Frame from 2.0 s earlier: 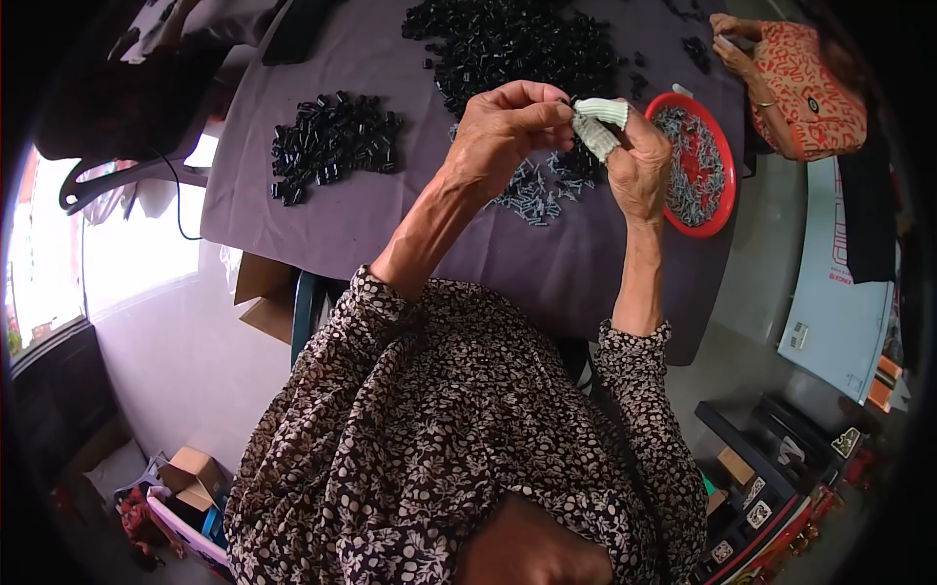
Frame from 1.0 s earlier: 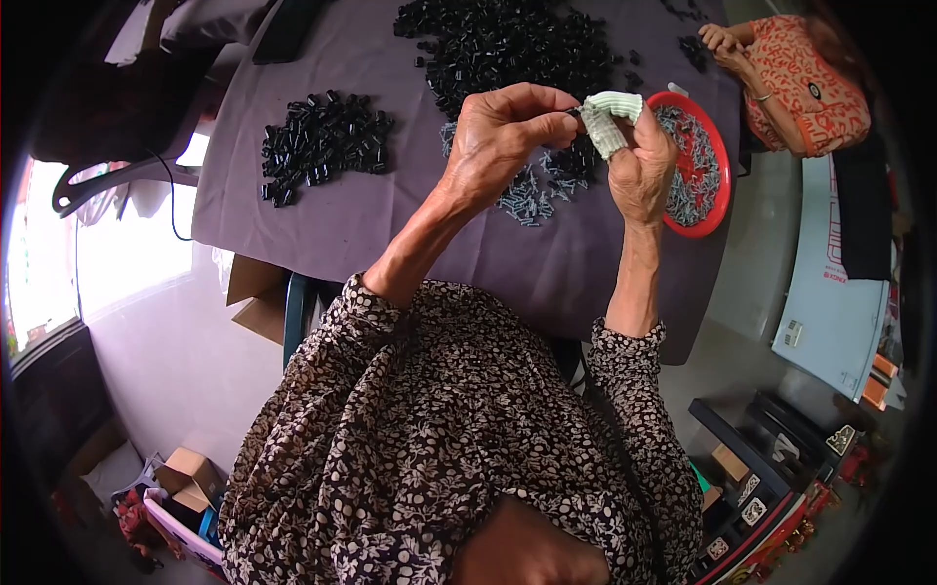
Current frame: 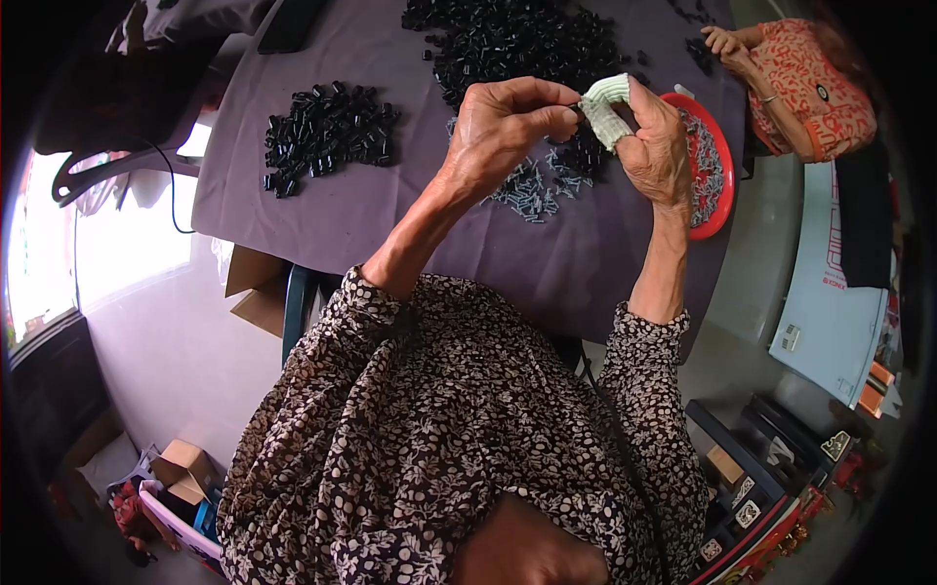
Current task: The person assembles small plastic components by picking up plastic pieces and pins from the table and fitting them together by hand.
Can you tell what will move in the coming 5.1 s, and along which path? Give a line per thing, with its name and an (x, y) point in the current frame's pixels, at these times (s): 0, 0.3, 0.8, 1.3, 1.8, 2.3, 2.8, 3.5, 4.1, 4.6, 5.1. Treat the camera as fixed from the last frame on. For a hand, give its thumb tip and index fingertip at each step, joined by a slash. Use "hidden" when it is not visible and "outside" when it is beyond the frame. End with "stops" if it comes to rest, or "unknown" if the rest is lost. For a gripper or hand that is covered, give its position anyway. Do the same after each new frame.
small black plastic piece with grey pin: (577, 107) (578, 108) (573, 106) (539, 77) (542, 84) (580, 109) (538, 66) (540, 79) (575, 104) (568, 96) (575, 100)
small black plastic piece: hidden hidden hidden hidden hidden (611, 102) (571, 102) (577, 102) (581, 102) (573, 95) (588, 99)
left hand: (572, 113)/(575, 103) (572, 115)/(574, 104) (572, 112)/(573, 104) (532, 81)/(534, 76) (538, 88)/(539, 83) (575, 113)/(574, 107) (534, 77)/(536, 68) (536, 85)/(539, 79) (570, 109)/(571, 99) (562, 101)/(564, 96) (569, 108)/(569, 97)
right hand: (613, 119)/(596, 89) (611, 123)/(595, 96) (592, 116)/(590, 93) (582, 123)/(581, 116) (568, 132)/(566, 130) (627, 112)/(609, 99) (585, 120)/(573, 102) (558, 217)/(554, 209) (600, 133)/(600, 107) (591, 121)/(591, 95) (612, 113)/(607, 85)

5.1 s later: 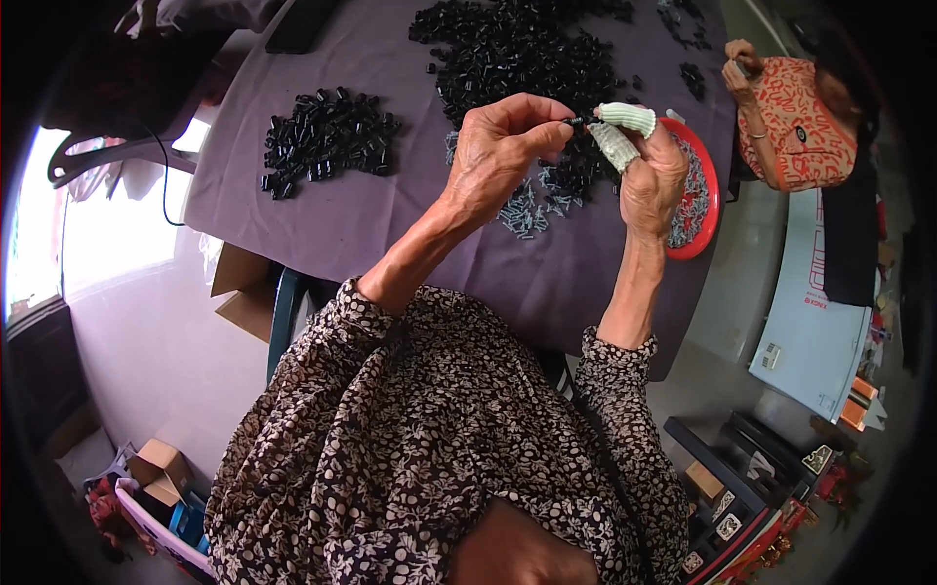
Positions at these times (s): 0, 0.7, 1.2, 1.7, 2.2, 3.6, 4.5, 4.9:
small black plastic piece with grey pin: (574, 121) (572, 123) (566, 121) (559, 123) (573, 160) hidden hidden hidden
left hand: (568, 129)/(568, 119) (566, 131)/(565, 120) (562, 126)/(561, 124) (549, 122)/(554, 128) (571, 159)/(571, 166) (369, 128)/(366, 115) (533, 163)/(538, 158) (546, 157)/(547, 150)
right hand: (607, 136)/(605, 109) (613, 144)/(590, 105) (589, 136)/(585, 102) (574, 144)/(570, 113) (578, 171)/(586, 165) (562, 154)/(555, 150) (585, 182)/(589, 171) (565, 166)/(570, 157)

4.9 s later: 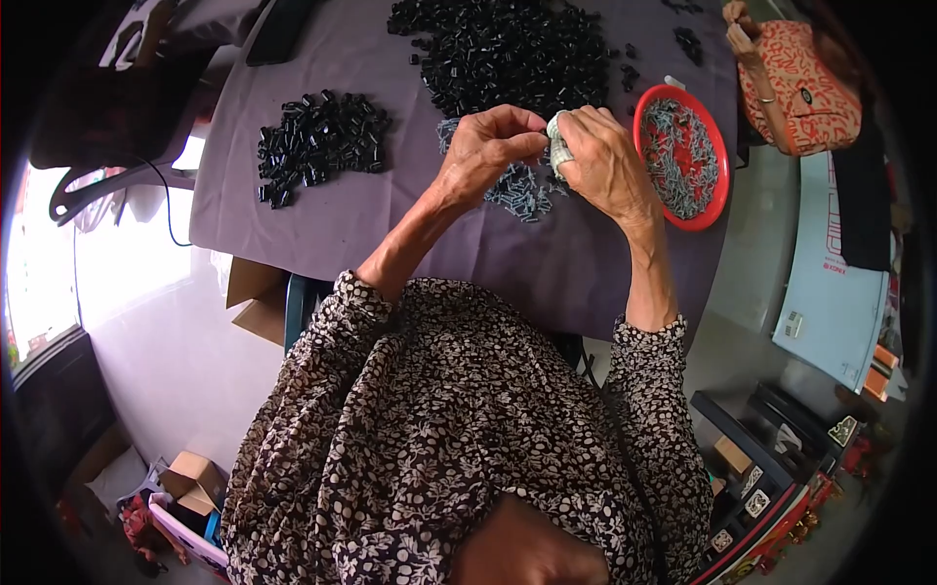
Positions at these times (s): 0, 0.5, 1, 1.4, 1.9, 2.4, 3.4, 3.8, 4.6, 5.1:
small black plastic piece with grey pin: (546, 133) (555, 118) (555, 127) (550, 155) (524, 131) (544, 126) (574, 112) (571, 116) (560, 104) (557, 160)
left hand: (542, 137)/(543, 129) (542, 122)/(549, 111) (543, 130)/(551, 122) (538, 162)/(543, 162) (516, 135)/(522, 133) (536, 128)/(539, 124) (563, 119)/(567, 109) (562, 121)/(566, 111) (546, 103)/(553, 105) (545, 153)/(551, 158)
right hand: (563, 144)/(568, 134) (586, 133)/(578, 113) (576, 134)/(582, 121) (572, 161)/(571, 144) (558, 118)/(566, 111) (586, 126)/(581, 117) (613, 120)/(592, 93) (608, 121)/(590, 97) (570, 127)/(573, 98) (560, 171)/(562, 154)

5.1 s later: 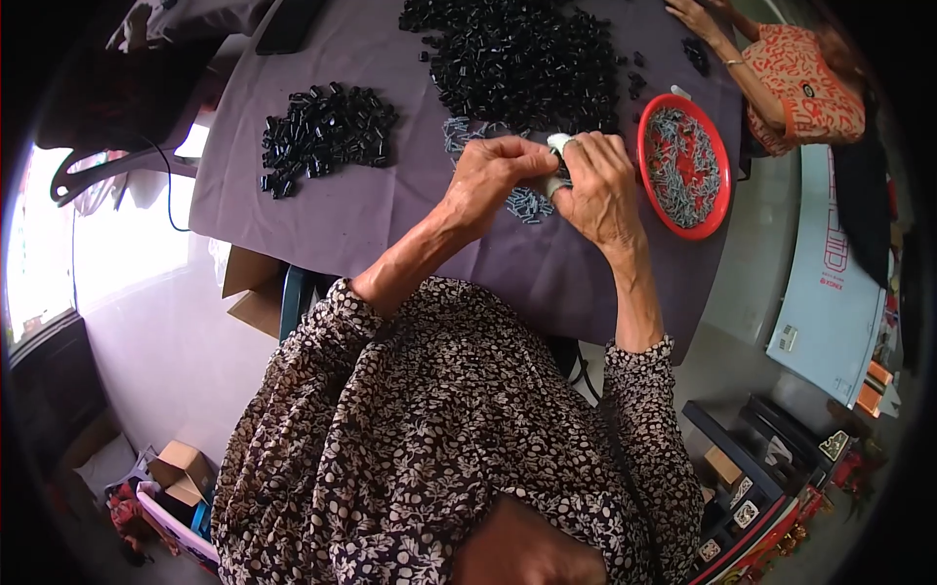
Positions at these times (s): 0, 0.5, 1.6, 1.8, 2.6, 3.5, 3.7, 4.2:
small black plastic piece with grey pin: (561, 162) (554, 190) hidden hidden hidden hidden hidden hidden
small black plastic piece with grey pin: hidden hidden hidden hidden hidden (498, 114) (500, 114) (531, 128)
left hand: (550, 154)/(555, 160) (549, 197)/(548, 200) (542, 179)/(540, 180) (441, 117)/(437, 104) (542, 124)/(551, 108) (489, 114)/(491, 109) (491, 114)/(493, 109) (524, 128)/(530, 121)
right hand: (563, 173)/(566, 156) (550, 204)/(563, 199) (548, 191)/(566, 176) (567, 134)/(574, 126) (566, 122)/(551, 123) (530, 139)/(531, 140) (544, 140)/(544, 135) (562, 135)/(554, 103)

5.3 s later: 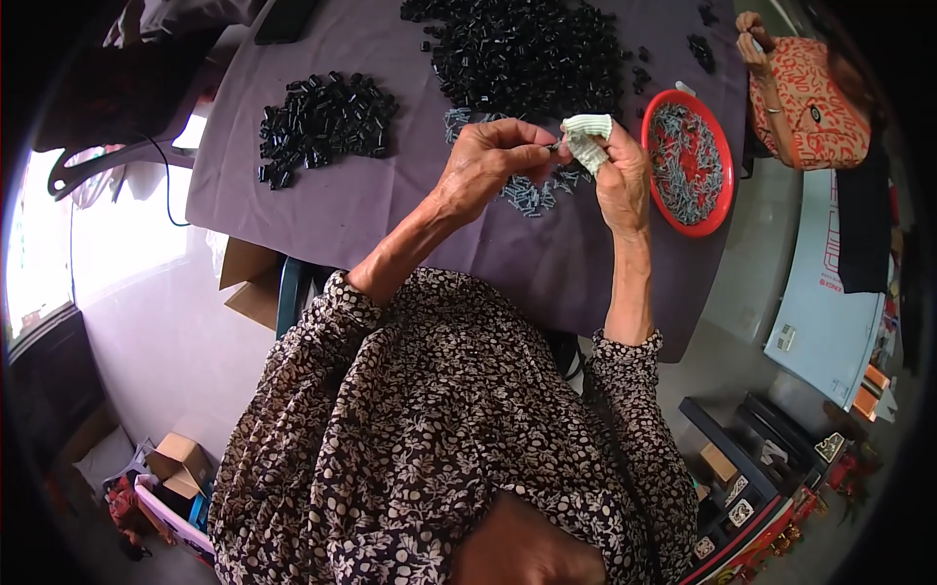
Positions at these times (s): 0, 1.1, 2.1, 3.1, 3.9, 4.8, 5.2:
small black plastic piece with grey pin: (555, 146) (537, 142) (547, 106) (550, 85) (562, 91) stops
left hand: (547, 151)/(552, 149) (529, 146)/(533, 142) (535, 110)/(542, 106) (543, 87)/(548, 81) (555, 98)/(557, 90) (550, 108)/(552, 96) (554, 108)/(555, 94)
right hand: (577, 139)/(565, 126) (575, 121)/(573, 112) (572, 120)/(566, 106) (575, 108)/(571, 82) (594, 94)/(585, 73) (597, 95)/(583, 76) (587, 102)/(580, 82)

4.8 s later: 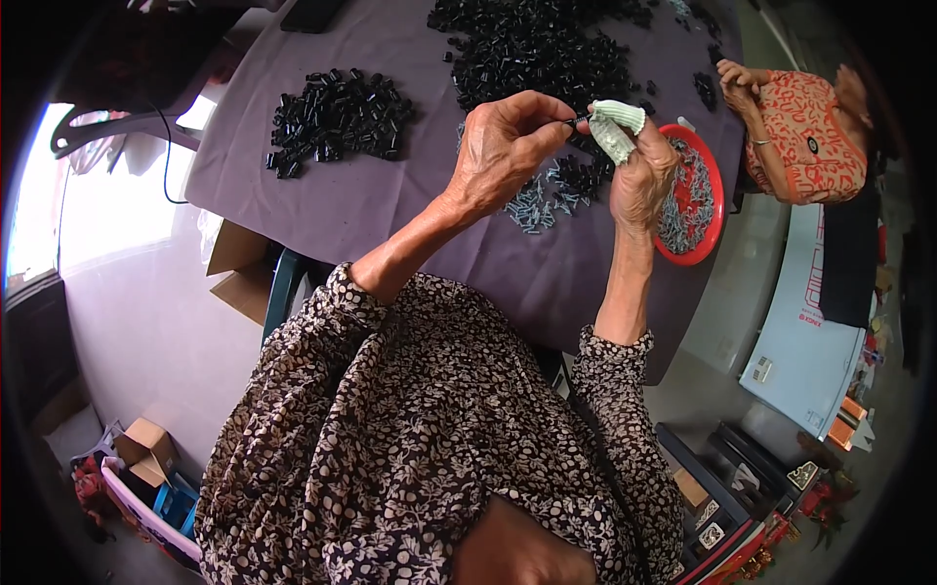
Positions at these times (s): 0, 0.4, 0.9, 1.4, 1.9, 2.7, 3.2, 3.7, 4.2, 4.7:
small black plastic piece with grey pin: (574, 121) (577, 122) (576, 122) (572, 118) (562, 123) (557, 143) (559, 153) hidden hidden hidden
left hand: (564, 131)/(566, 119) (568, 131)/(569, 117) (569, 128)/(567, 119) (566, 126)/(568, 118) (550, 120)/(553, 122) (548, 130)/(554, 136) (556, 143)/(558, 150) (553, 176)/(555, 182) (556, 183)/(556, 185) (376, 102)/(371, 92)
right hand: (609, 123)/(597, 104) (599, 128)/(593, 109) (600, 130)/(589, 113) (596, 137)/(589, 115) (572, 139)/(579, 127) (561, 156)/(566, 135) (564, 166)/(571, 151) (542, 184)/(572, 185) (535, 195)/(571, 185) (585, 140)/(570, 135)

